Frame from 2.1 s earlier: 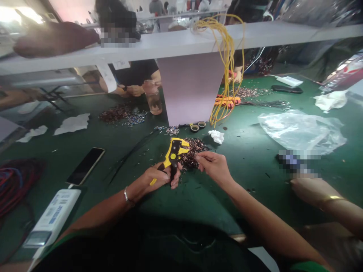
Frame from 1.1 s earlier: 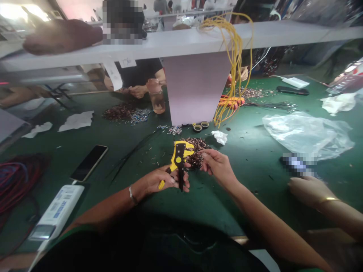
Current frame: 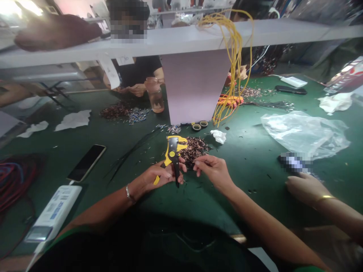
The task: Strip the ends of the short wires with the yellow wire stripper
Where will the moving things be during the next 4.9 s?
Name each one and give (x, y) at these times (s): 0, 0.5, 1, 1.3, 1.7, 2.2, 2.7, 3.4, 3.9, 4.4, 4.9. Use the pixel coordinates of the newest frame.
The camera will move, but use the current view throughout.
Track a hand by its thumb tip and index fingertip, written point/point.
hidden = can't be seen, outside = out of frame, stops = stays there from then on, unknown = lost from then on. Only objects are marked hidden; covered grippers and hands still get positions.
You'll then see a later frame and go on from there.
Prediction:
yellow and black wire stripper: (172, 154) (172, 153) (173, 153) (172, 152) (171, 151) (171, 151) (171, 151) (170, 150) (177, 155) (181, 159) (185, 157)
short black wire: (193, 162) (188, 171) (189, 174) (188, 173) (186, 176) (186, 176) (186, 176) (188, 175) (198, 160) (200, 158) (201, 157)
left hand: (169, 177)/(183, 162) (168, 176)/(182, 165) (168, 175)/(180, 167) (170, 175)/(179, 164) (168, 172)/(178, 164) (170, 171)/(177, 163) (168, 172)/(175, 165) (169, 170)/(180, 162) (167, 174)/(184, 164) (179, 177)/(189, 166) (176, 181)/(193, 165)
right hand: (195, 162)/(195, 165) (191, 172)/(187, 175) (192, 174)/(187, 178) (191, 174)/(187, 178) (190, 177)/(185, 181) (188, 176)/(185, 178) (188, 178)/(185, 181) (191, 177)/(187, 181) (199, 160)/(199, 163) (201, 159)/(200, 161) (202, 158)/(202, 160)

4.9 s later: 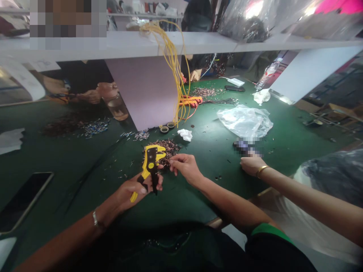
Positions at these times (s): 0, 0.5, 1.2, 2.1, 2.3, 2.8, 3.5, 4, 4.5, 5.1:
yellow and black wire stripper: (151, 165) (146, 163) (148, 171) (149, 174) stops
left hand: (144, 192)/(161, 171) (143, 187)/(157, 166) (140, 198)/(161, 176) (142, 200)/(159, 186) (143, 200)/(159, 186) (144, 200)/(158, 188) (147, 199)/(156, 190) (149, 197)/(155, 191) (149, 197)/(154, 192) (151, 197)/(161, 187)
right hand: (169, 162)/(170, 164) (168, 164)/(168, 167) (173, 163)/(168, 167) (172, 165)/(167, 169) (173, 165)/(167, 170) (173, 166)/(167, 171) (174, 166)/(170, 172) stops

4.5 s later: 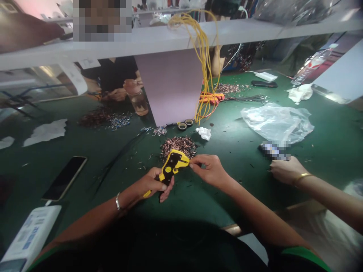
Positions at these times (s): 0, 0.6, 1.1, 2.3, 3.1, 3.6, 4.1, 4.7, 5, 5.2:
short black wire: (189, 162) (190, 162) (191, 160) (191, 162) hidden hidden hidden (202, 152) (190, 156) (190, 157)
left hand: (167, 190)/(172, 186) (170, 190)/(179, 182) (160, 200)/(181, 177) (163, 194)/(179, 181) (166, 197)/(179, 184) (170, 194)/(179, 183) (171, 192)/(180, 182) (163, 190)/(175, 176) (161, 190)/(174, 175) (160, 190)/(174, 175)
right hand: (193, 164)/(190, 169) (193, 164)/(190, 169) (193, 163)/(193, 169) (195, 164)/(194, 169) (219, 156)/(214, 158) (248, 143)/(243, 144) (243, 138)/(246, 135) (203, 154)/(198, 157) (194, 159)/(190, 162) (195, 159)/(190, 163)

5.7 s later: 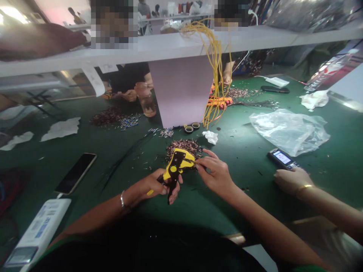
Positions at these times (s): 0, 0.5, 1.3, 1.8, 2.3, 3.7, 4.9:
yellow and black wire stripper: (174, 168) (174, 168) (175, 169) (171, 162) (167, 153) (169, 158) (181, 171)
short black wire: (195, 162) (195, 163) (196, 162) (195, 160) (184, 174) (193, 164) hidden
left hand: (168, 195)/(181, 183) (168, 195)/(180, 185) (174, 193)/(177, 186) (168, 188)/(175, 180) (175, 176)/(174, 164) (166, 184)/(180, 167) (172, 184)/(178, 166)
right hand: (200, 164)/(193, 168) (199, 164)/(192, 169) (198, 164)/(193, 166) (198, 162)/(195, 165) (188, 174)/(183, 180) (194, 165)/(191, 167) (185, 175)/(187, 180)

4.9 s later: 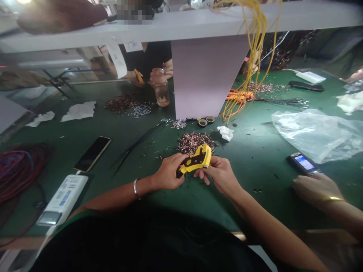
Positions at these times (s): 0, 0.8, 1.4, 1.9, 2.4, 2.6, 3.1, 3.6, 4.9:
yellow and black wire stripper: (193, 162) (194, 164) (193, 163) (185, 151) (185, 152) (186, 152) (186, 154) (186, 156) (186, 157)
left hand: (183, 174)/(191, 157) (184, 174)/(190, 165) (184, 174)/(186, 171) (180, 172)/(191, 164) (178, 174)/(193, 167) (177, 175)/(193, 167) (177, 177)/(192, 169) (177, 179)/(193, 170) (175, 180)/(192, 177)
right hand: (198, 167)/(200, 172) (200, 170)/(202, 175) (201, 168)/(203, 173) (202, 160)/(201, 161) (203, 160)/(204, 158) (203, 160)/(204, 159) (201, 162)/(202, 162) (202, 162)/(203, 162) (209, 157)/(208, 158)

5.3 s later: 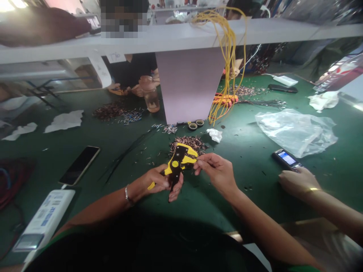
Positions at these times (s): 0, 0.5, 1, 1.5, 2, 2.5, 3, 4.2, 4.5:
yellow and black wire stripper: (175, 164) (175, 165) (176, 165) (172, 158) (173, 156) (173, 159) (175, 160) (184, 168) (184, 170)
short black wire: (196, 159) (198, 159) (198, 159) (197, 159) (195, 159) (190, 161) (185, 161) hidden hidden
left hand: (168, 186)/(182, 183) (172, 188)/(180, 185) (174, 188)/(178, 184) (170, 183)/(176, 177) (168, 182)/(182, 168) (167, 186)/(182, 171) (171, 188)/(182, 171) (174, 180)/(180, 167) (173, 178)/(179, 167)
right hand: (198, 161)/(198, 163) (199, 161)/(199, 164) (199, 161)/(199, 162) (199, 161)/(199, 162) (197, 162)/(197, 164) (193, 165)/(192, 166) (188, 164)/(188, 166) (186, 173)/(185, 171) (185, 173)/(185, 173)

